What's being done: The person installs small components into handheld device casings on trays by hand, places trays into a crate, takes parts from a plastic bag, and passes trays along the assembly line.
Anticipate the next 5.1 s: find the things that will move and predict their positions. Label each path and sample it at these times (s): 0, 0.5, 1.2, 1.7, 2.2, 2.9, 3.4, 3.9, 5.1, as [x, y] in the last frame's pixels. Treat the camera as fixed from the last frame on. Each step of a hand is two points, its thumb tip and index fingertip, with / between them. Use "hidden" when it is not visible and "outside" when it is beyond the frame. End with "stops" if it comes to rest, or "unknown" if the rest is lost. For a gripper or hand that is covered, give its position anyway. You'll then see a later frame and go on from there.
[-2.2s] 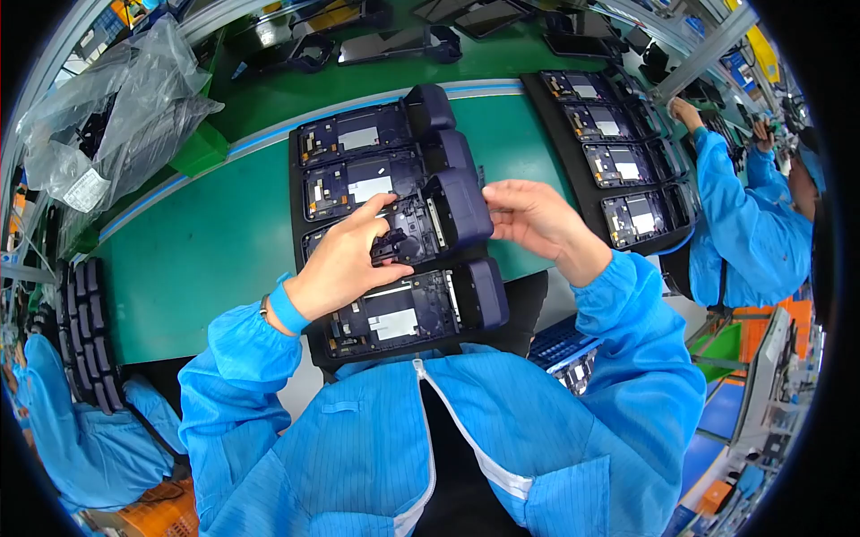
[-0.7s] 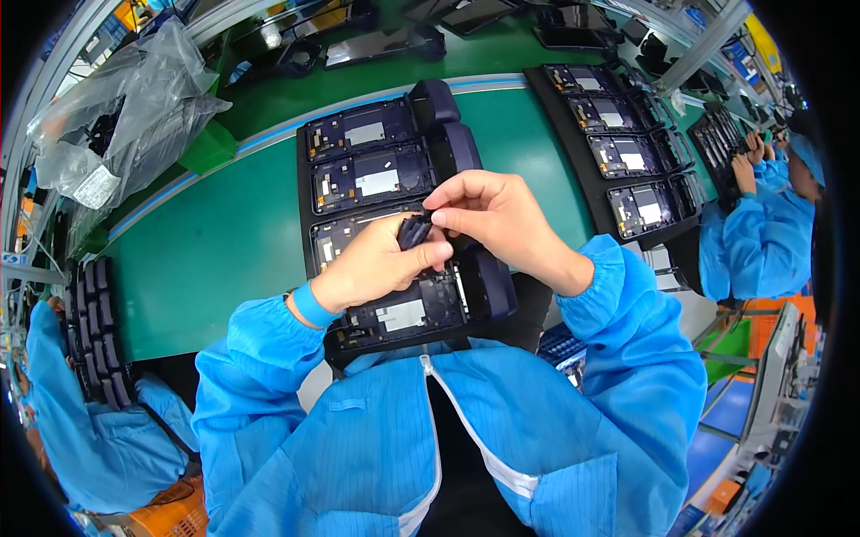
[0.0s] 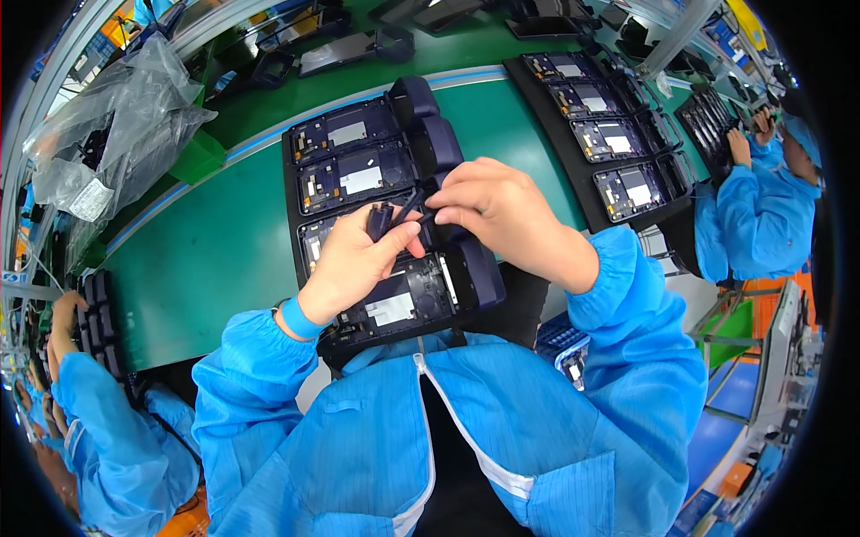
black foam tray of casings: [383, 212] [383, 212] [383, 212] [383, 212] [383, 212] [406, 212] [437, 212] [416, 190] [555, 114]
dark purple device casing: [410, 295] [411, 285] [417, 280] [416, 278] [418, 280] [657, 246] stops
bunch of small dark strips: [379, 222] [388, 305] [387, 299] [383, 305] [390, 308] [246, 151] [307, 128] [262, 100] [346, 56]
thin dark strip: [408, 205] [505, 233] [505, 226] hidden hidden hidden hidden hidden hidden
left hand: [413, 225]/[416, 220] [405, 331]/[384, 300] [398, 325]/[376, 302] [407, 324]/[382, 304] [410, 323]/[388, 306] [266, 146]/[268, 156] [329, 134]/[313, 144] [282, 108]/[271, 115] [381, 33]/[382, 38]
right hand: [447, 210]/[440, 199] [510, 232]/[508, 239] [508, 231]/[503, 236] [463, 273]/[461, 269] [466, 269]/[466, 264] [519, 287]/[513, 276] [520, 303]/[523, 282] [504, 266]/[509, 232] [581, 198]/[583, 195]

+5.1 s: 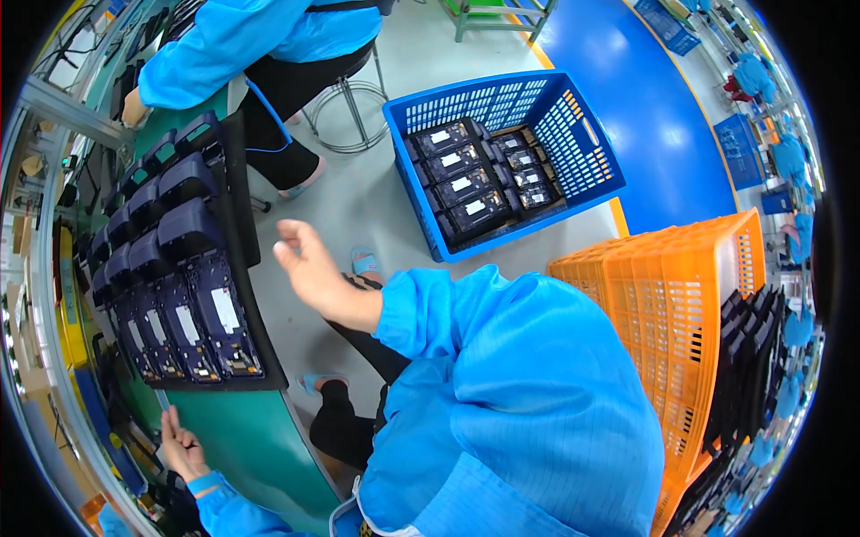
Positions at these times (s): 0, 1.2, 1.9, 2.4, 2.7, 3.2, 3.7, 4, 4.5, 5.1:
black foam tray of casings: [188, 302] [235, 200] [171, 258] stops
bunch of small dark strips: [188, 440] hidden [313, 469] [288, 498] [329, 491] [380, 513] outside outside outside outside
left hand: [162, 415]/[164, 406] [221, 326]/[224, 313] [304, 442]/[312, 449] [281, 512]/[265, 490] [312, 501]/[314, 492] [365, 515]/[375, 504] outside/[380, 534] outside outside outside
right hand: [278, 246]/[277, 229] [332, 106]/[315, 114] [300, 493]/[310, 483] [274, 511]/[254, 497] [296, 526]/[283, 518] [317, 526]/[316, 528] outside outside outside outside

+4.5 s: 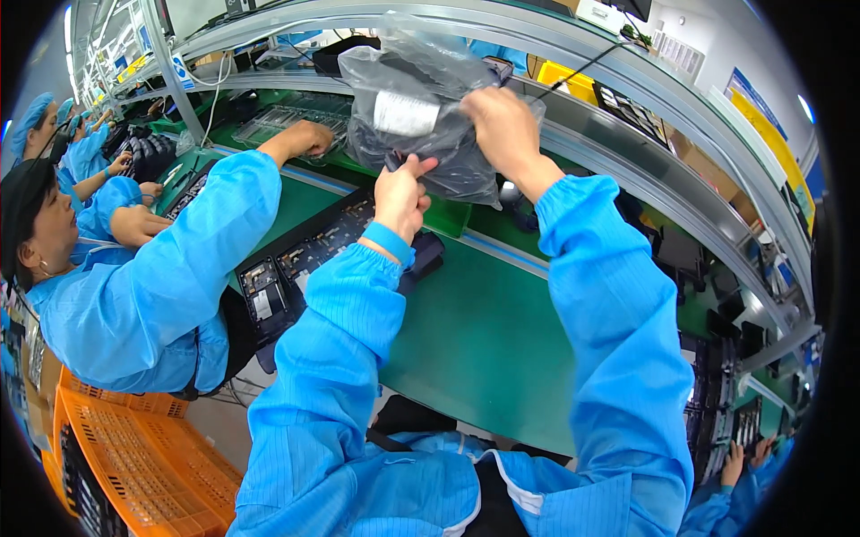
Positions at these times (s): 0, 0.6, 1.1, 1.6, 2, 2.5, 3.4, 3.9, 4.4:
black foam tray of casings: [329, 262] [329, 262] [329, 262] [353, 275] [362, 290] [463, 356] [518, 361] stops
bunch of small dark strips: [395, 161] [398, 110] [250, 345] [270, 338] [293, 363] [413, 443] [541, 316] [524, 300] [528, 264]
thin dark strip: hidden hidden hidden hidden hidden hidden [566, 323] [566, 319] [599, 301]
left hand: [410, 157]/[404, 157] [424, 122]/[432, 124] [268, 325]/[275, 313] [284, 333]/[284, 341] [313, 363]/[310, 368] [437, 449]/[445, 453] [559, 333]/[564, 334] [549, 320]/[546, 319] [530, 297]/[527, 279]
right hand: [472, 109]/[472, 104] [473, 129]/[474, 126] [446, 298]/[443, 294] [451, 271]/[447, 268] [458, 271]/[451, 265] [555, 299]/[542, 299] [581, 312]/[575, 314] [589, 314]/[580, 318] [611, 295]/[603, 296]

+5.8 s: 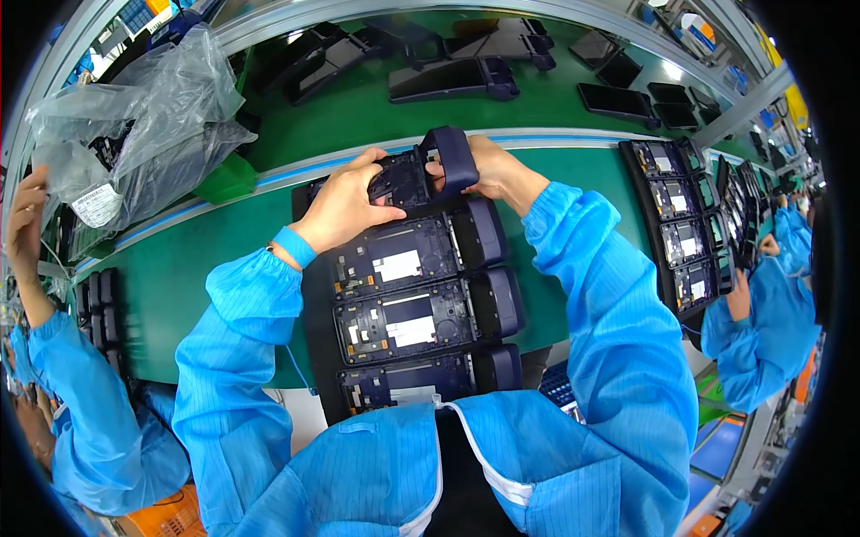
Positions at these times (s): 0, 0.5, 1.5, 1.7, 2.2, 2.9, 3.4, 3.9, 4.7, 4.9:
dark purple device casing: [414, 252] [414, 252] [414, 252] [414, 252] [420, 236] [422, 236] [420, 242] [411, 252] stops
bunch of small dark strips: [375, 192] [389, 174] [389, 213] [419, 221] [401, 248] [397, 252] [402, 242] [415, 245] [410, 234] [396, 255]
thin dark strip: hidden hidden [461, 211] [484, 247] [494, 197] hidden hidden hidden hidden hidden
thin dark strip: hidden hidden hidden hidden hidden hidden hidden [439, 243] [469, 220] [520, 219]
left hand: [400, 211]/[385, 182] [425, 214]/[396, 198] [435, 222]/[435, 211] [451, 230]/[451, 208] [412, 268]/[396, 240] [420, 272]/[401, 249] [421, 266]/[403, 243] [456, 258]/[464, 259] [456, 249]/[453, 245] [438, 285]/[433, 261]
right hand: [429, 161]/[434, 160] [421, 156]/[413, 142] [481, 205]/[460, 211] [487, 230]/[473, 233] [497, 197]/[493, 202] [454, 222]/[454, 219] [486, 202]/[482, 195] [450, 233]/[445, 225] [483, 209]/[480, 208] [522, 221]/[518, 223]

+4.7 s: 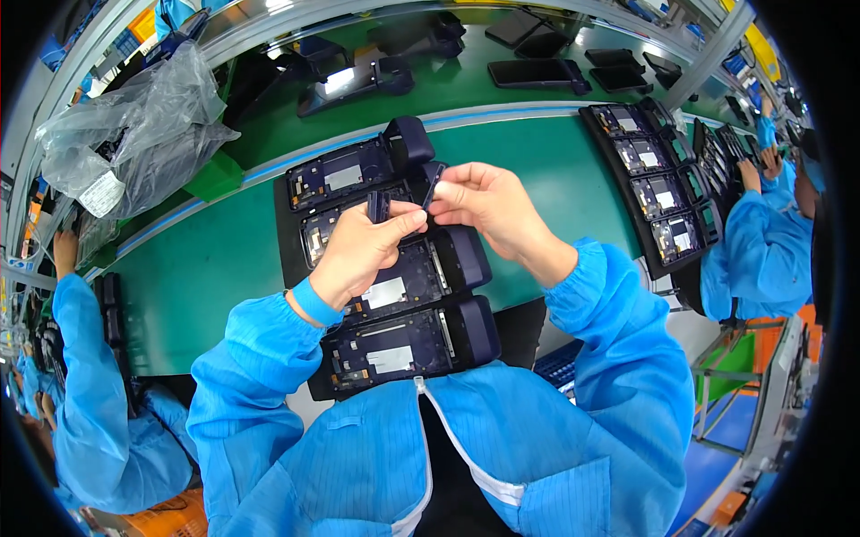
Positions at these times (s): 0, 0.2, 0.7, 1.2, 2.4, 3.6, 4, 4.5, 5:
dark purple device casing: [408, 346] [408, 346] [408, 346] [408, 346] [408, 346] [411, 332] [451, 316] [422, 311] [419, 320]
bunch of small dark strips: [378, 207] [367, 227] [383, 291] [382, 292] [371, 252] [391, 353] [391, 349] [391, 343] [386, 351]
thin dark strip: [433, 188] [484, 182] [487, 215] hidden hidden hidden hidden hidden hidden
thin dark strip: hidden hidden hidden hidden [412, 245] [496, 293] [545, 275] hidden hidden
left hand: [421, 215]/[421, 214] [409, 252]/[403, 231] [402, 309]/[385, 283] [404, 309]/[383, 291] [403, 245]/[417, 260] [397, 374]/[385, 329] [442, 361]/[428, 337] [415, 366]/[386, 347] [405, 367]/[379, 352]
right hand: [444, 175]/[443, 177] [485, 183]/[483, 188] [494, 205]/[488, 213] [441, 250]/[443, 247] [429, 227]/[426, 222] [503, 289]/[496, 291] [549, 273]/[545, 274] [482, 295]/[472, 290] [449, 315]/[454, 301]

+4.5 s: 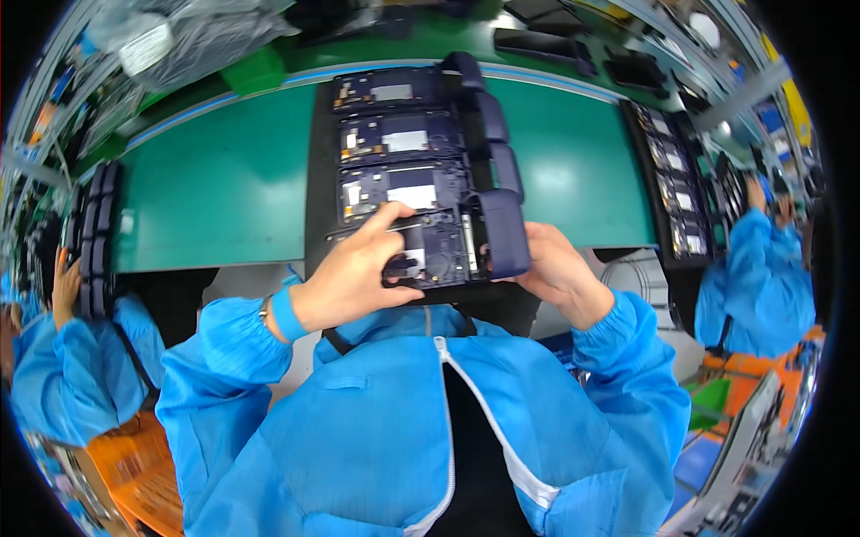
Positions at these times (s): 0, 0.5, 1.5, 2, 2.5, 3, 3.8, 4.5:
black foam tray of casings: [410, 175] [410, 175] [436, 178] [505, 167] [655, 183] [676, 200] [685, 198] [685, 198]
black foam tray of casings: hidden hidden [219, 121] [219, 121] [219, 121] [219, 121] [186, 217] [343, 233]
dark purple device casing: [430, 248] [425, 257] [696, 259] stops
bunch of small dark strips: [396, 268] [388, 277] [287, 102] [347, 76] [490, 81] [625, 119] [208, 310] [393, 327]
left hand: [416, 300]/[391, 270] [405, 299]/[381, 275] [298, 109]/[295, 114] [367, 88]/[354, 85] [591, 99]/[587, 94] [614, 109]/[619, 116] [216, 293]/[218, 303] [421, 327]/[424, 327]
right hand: [498, 237]/[488, 232] [465, 247]/[469, 238] [522, 255]/[525, 235] [585, 252]/[603, 225] [697, 269]/[707, 253] [704, 271]/[712, 264] [462, 209]/[448, 205] [462, 208]/[458, 194]

